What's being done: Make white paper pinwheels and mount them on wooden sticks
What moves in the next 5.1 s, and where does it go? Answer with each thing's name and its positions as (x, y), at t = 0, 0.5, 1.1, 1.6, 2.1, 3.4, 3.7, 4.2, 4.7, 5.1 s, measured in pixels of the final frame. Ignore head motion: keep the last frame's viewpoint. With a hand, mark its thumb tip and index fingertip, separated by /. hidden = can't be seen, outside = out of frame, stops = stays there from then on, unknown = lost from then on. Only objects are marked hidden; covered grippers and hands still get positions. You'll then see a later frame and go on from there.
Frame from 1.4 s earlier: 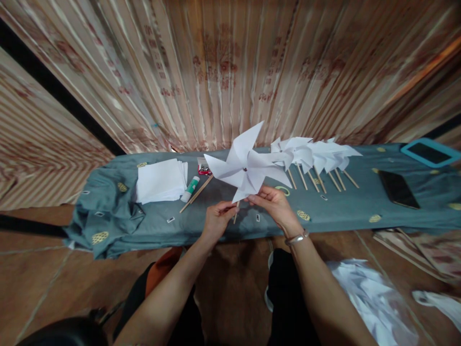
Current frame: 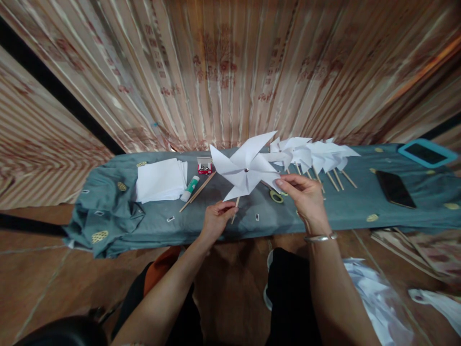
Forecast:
white paper pinwheel on a wooden stick: (246, 171) (239, 168) (238, 167) (238, 167) (242, 170) (236, 168) (238, 169) stops
right hand: (275, 181)/(277, 181) (256, 191)/(258, 193) (242, 196)/(246, 202) (233, 199)/(234, 202) (276, 181)/(271, 183) (247, 195)/(251, 200) (240, 198)/(244, 203) (236, 198)/(240, 208) (235, 200)/(237, 207) (271, 179)/(268, 185)

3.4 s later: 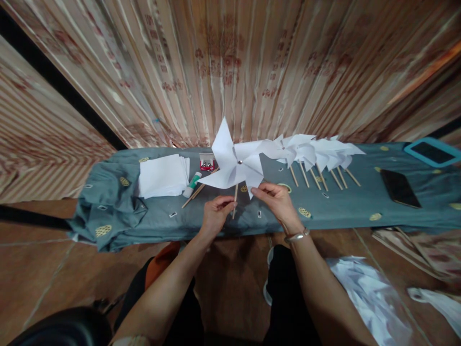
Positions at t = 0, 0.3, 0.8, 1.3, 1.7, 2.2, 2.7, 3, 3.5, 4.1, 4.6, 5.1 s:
white paper pinwheel on a wooden stick: (239, 164) (241, 165) (242, 165) (242, 165) (243, 167) (254, 174) (251, 172) (247, 169) (242, 166) stops
left hand: (237, 203)/(236, 200) (237, 203)/(237, 200) (238, 204)/(237, 201) (237, 205)/(236, 201) (238, 206)/(236, 204) (243, 212)/(242, 210) (242, 211)/(240, 208) (240, 209)/(239, 206) (236, 205)/(235, 202) stops
right hand: (250, 191)/(254, 197) (243, 195)/(246, 200) (239, 194)/(242, 204) (238, 197)/(239, 204) (275, 176)/(271, 182) (285, 172)/(285, 168) (280, 175)/(280, 176) (275, 176)/(274, 179) (262, 182)/(263, 187) (250, 189)/(256, 200) (246, 192)/(250, 203) (239, 195)/(240, 206)

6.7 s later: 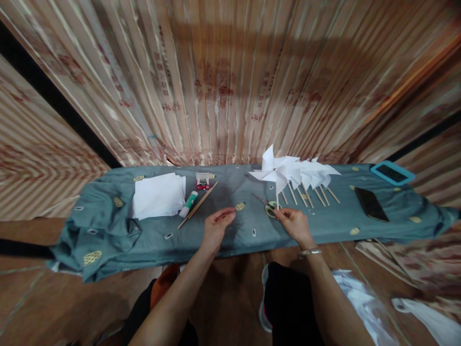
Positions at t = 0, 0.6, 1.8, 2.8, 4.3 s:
white paper pinwheel on a wooden stick: (274, 171) (273, 169) (259, 176) stops
left hand: (237, 214)/(234, 210) (235, 214)/(232, 210) (231, 218)/(229, 214) (224, 223)/(227, 221) (214, 222)/(218, 220)
right hand: (274, 209)/(276, 218) (281, 198)/(283, 206) (270, 201)/(271, 205) (207, 210)/(202, 204) (211, 199)/(210, 199)

